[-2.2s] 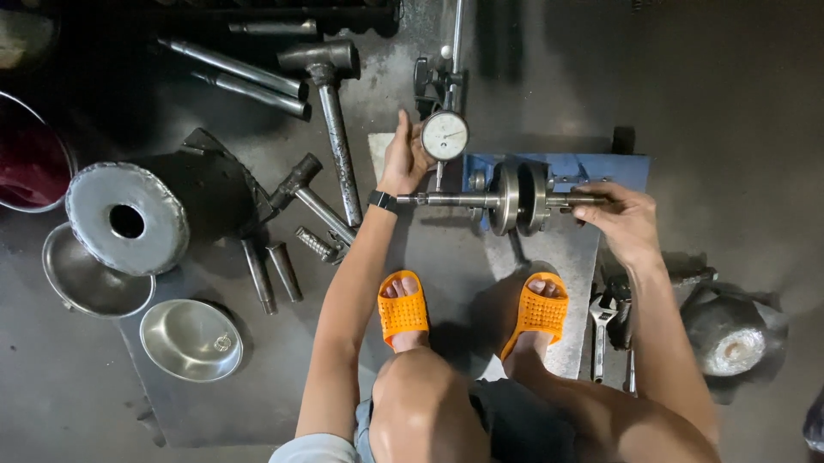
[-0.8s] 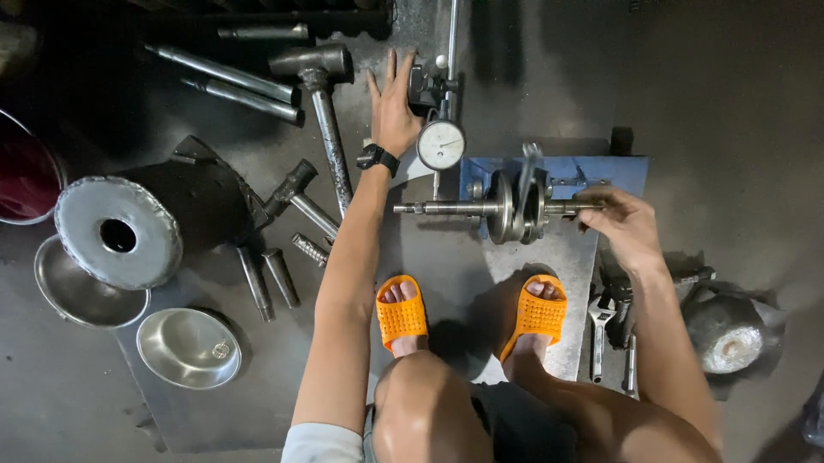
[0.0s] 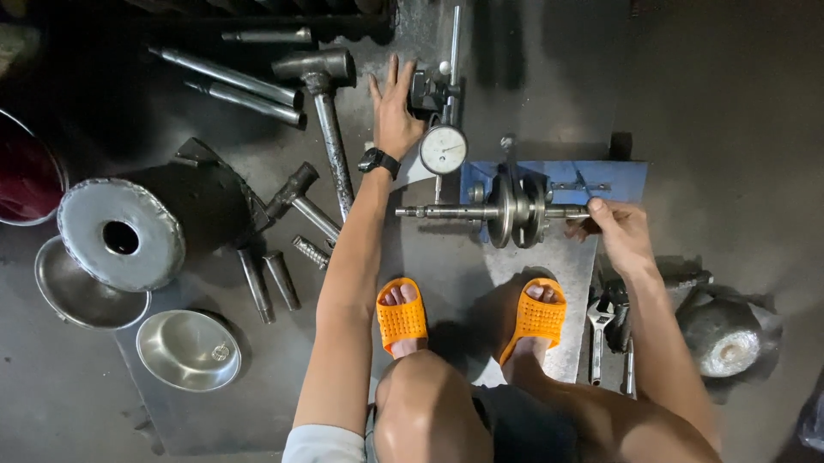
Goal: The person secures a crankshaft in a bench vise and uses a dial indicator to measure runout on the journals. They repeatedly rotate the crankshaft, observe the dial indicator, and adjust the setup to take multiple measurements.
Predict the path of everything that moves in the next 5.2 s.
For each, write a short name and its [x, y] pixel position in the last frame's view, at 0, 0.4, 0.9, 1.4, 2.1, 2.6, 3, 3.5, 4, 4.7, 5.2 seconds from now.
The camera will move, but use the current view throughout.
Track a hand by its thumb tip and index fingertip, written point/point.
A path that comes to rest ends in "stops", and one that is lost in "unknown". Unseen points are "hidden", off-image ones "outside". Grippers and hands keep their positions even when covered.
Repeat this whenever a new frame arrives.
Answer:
steel crankshaft with connecting rod: [515, 210] [517, 210] [517, 211] [518, 210] [518, 210] [518, 210] [517, 210] [519, 213] [517, 213] [519, 212] [556, 273]
left hand: [418, 116]/[411, 60] [421, 114]/[408, 61] [420, 117]/[411, 61] [422, 117]/[410, 60] [414, 119]/[412, 60] [425, 112]/[412, 60] [410, 119]/[406, 57] [430, 260]/[436, 250] [445, 266]/[442, 253] [458, 237]/[454, 224] [489, 277]/[484, 264]
right hand: [589, 200]/[580, 221] [577, 220]/[578, 207] [590, 203]/[579, 210] [581, 227]/[583, 195] [578, 217]/[579, 207] [589, 209]/[580, 197] [581, 219]/[582, 206] [595, 207]/[586, 189] [579, 218]/[582, 212] [590, 212]/[583, 200] [610, 292]/[628, 278]

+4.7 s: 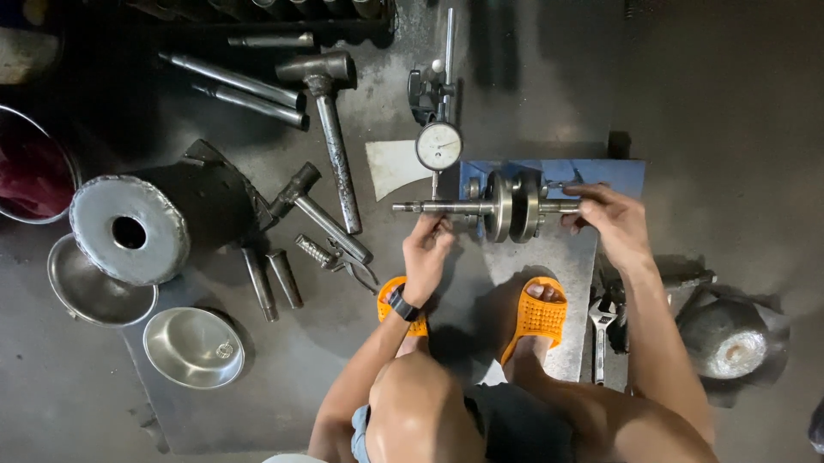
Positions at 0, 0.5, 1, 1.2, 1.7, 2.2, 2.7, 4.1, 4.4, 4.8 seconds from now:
steel crankshaft with connecting rod: [511, 206] [544, 261] [603, 322] [680, 329] outside outside [774, 359] [513, 216] stops
left hand: [452, 230]/[448, 218] [477, 264]/[473, 252] [555, 275]/[592, 296] [793, 316]/[774, 312] [553, 211]/[552, 190] [549, 204]/[554, 196] [715, 360]/[708, 342] [466, 224]/[461, 224] [453, 237]/[444, 227] [453, 248]/[450, 236]
right hand: [579, 204]/[573, 193] [597, 280]/[615, 267] [685, 286]/[596, 259] [632, 337]/[661, 228] outside outside [733, 412]/outside [562, 226]/[564, 200] [585, 202]/[573, 199] [574, 213]/[571, 221]

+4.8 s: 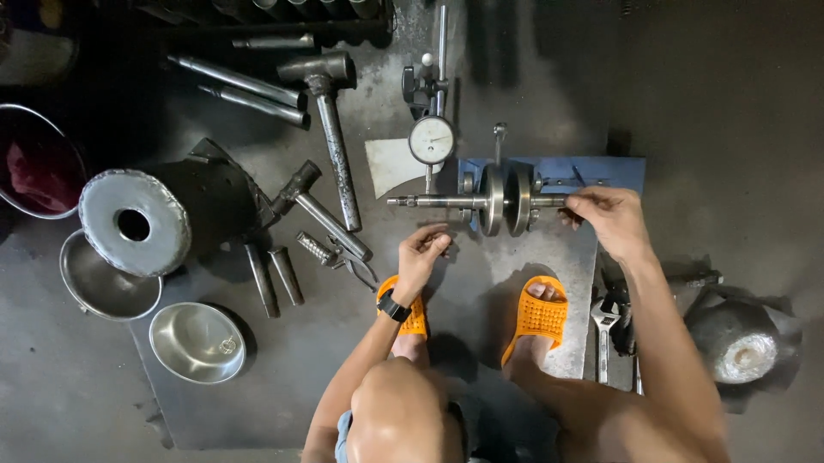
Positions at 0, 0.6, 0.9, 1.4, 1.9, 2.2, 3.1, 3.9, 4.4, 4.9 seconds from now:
steel crankshaft with connecting rod: [505, 199] [507, 199] [505, 198] [506, 199] [505, 203] [635, 333] [97, 412] [102, 324] stops
short steel bar: [286, 275] [286, 275] [286, 275] [286, 275] [286, 275] [286, 275] hidden [125, 245] [15, 296] [81, 279]
left hand: [447, 236]/[445, 225] [453, 240]/[454, 232] [451, 239]/[452, 233] [446, 237]/[449, 231] [450, 205]/[446, 219] [603, 375]/[632, 311] [73, 436]/[110, 438] [81, 336]/[107, 339] [76, 339]/[107, 334] [79, 338]/[105, 332]
right hand: [566, 198]/[563, 206] [563, 210]/[571, 177] [579, 188]/[568, 193] [561, 208]/[570, 192] [534, 187]/[526, 156] [666, 326]/[624, 254] [236, 344]/[196, 293] [29, 300]/[62, 313] outside outside

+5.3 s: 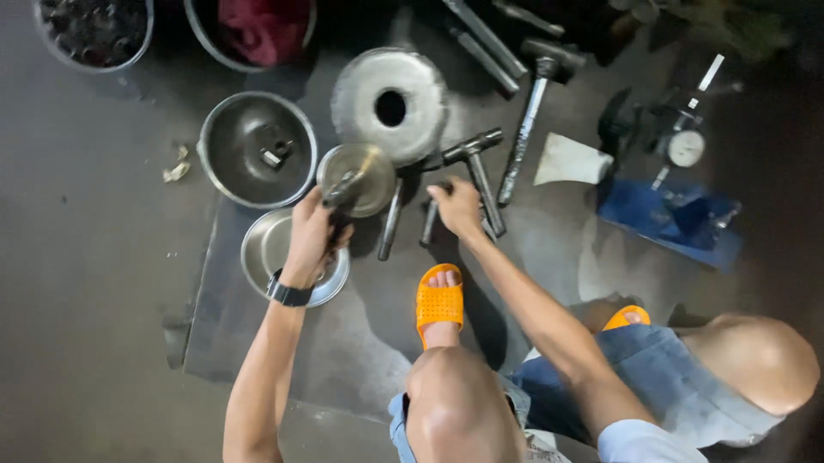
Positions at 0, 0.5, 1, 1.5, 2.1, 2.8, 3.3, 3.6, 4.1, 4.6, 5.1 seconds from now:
steel crankshaft with connecting rod: [355, 180] [590, 250] outside [738, 229] [726, 223] [693, 225] [708, 224] [719, 223] [694, 225] [700, 225] [692, 226]
left hand: [340, 188]/[344, 185] [522, 226]/[526, 217] outside [685, 222]/[679, 229] [680, 212]/[673, 216] [627, 258]/[622, 253] [631, 257]/[627, 254] [630, 257]/[626, 255] [624, 259]/[621, 257] [623, 257]/[618, 255] [615, 258]/[612, 256]
right hand: [431, 185]/[446, 182] [686, 277]/[694, 262] outside [775, 250]/[790, 238] [758, 238]/[774, 224] [746, 244]/[747, 240] [755, 252]/[769, 224] [783, 230]/[759, 224] [745, 243]/[741, 243] [748, 248]/[754, 235] [754, 240]/[743, 236]

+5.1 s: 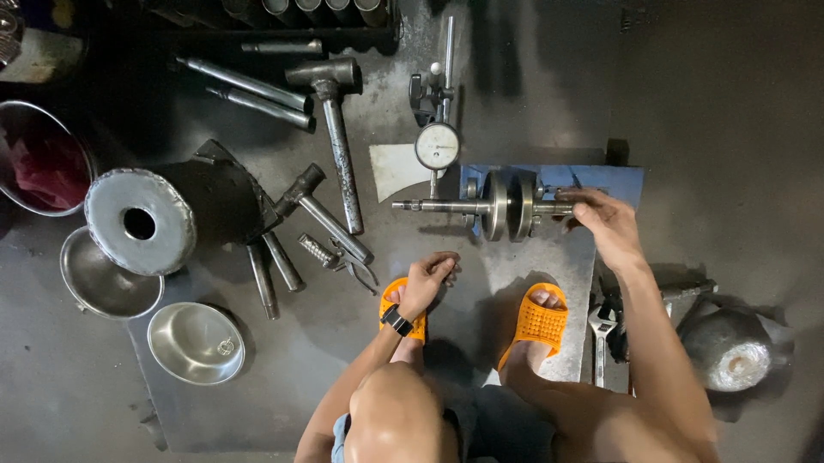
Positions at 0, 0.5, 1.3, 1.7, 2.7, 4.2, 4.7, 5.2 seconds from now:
steel crankshaft with connecting rod: [507, 206] [506, 207] [621, 302] [489, 290] [172, 285] [176, 289] [303, 303] [590, 270]
left hand: [453, 260]/[458, 255] [449, 237]/[449, 232] [637, 387]/[610, 268] [404, 453]/[472, 377] [97, 335]/[123, 333] [112, 323]/[129, 327] [267, 334]/[273, 316] [521, 321]/[506, 285]
right hand: [569, 205]/[569, 197] [562, 221]/[571, 191] [679, 320]/[621, 282] [579, 332]/[500, 310] [231, 296]/[265, 262] [253, 274]/[267, 273] [302, 371]/[315, 349] [652, 303]/[694, 326]

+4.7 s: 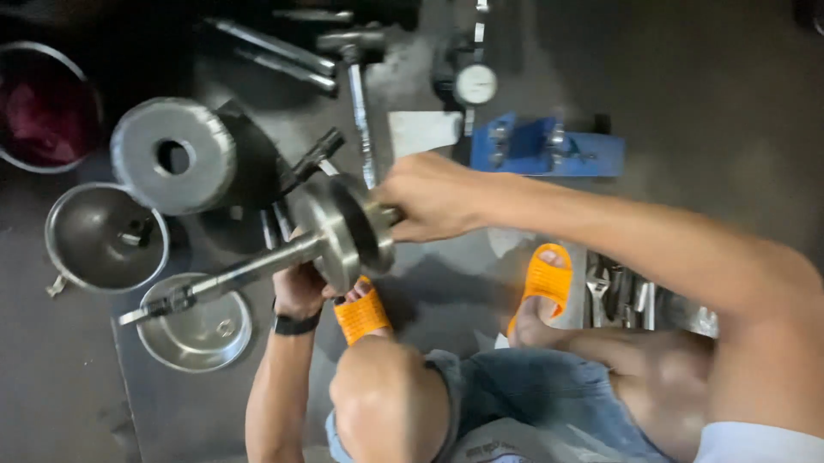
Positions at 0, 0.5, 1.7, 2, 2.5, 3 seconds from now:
steel crankshaft with connecting rod: [340, 231] [619, 155] [523, 153] [523, 153] [523, 154] [504, 151]
left hand: [310, 254]/[315, 237] [590, 158]/[574, 133] [495, 149]/[487, 147] [480, 192]/[473, 184] [484, 208]/[482, 204] [497, 221]/[491, 216]
right hand: [381, 238]/[393, 218] [677, 163]/[716, 166] [577, 141]/[583, 123] [586, 136]/[584, 152] [581, 150]/[586, 138] [634, 154]/[625, 171]

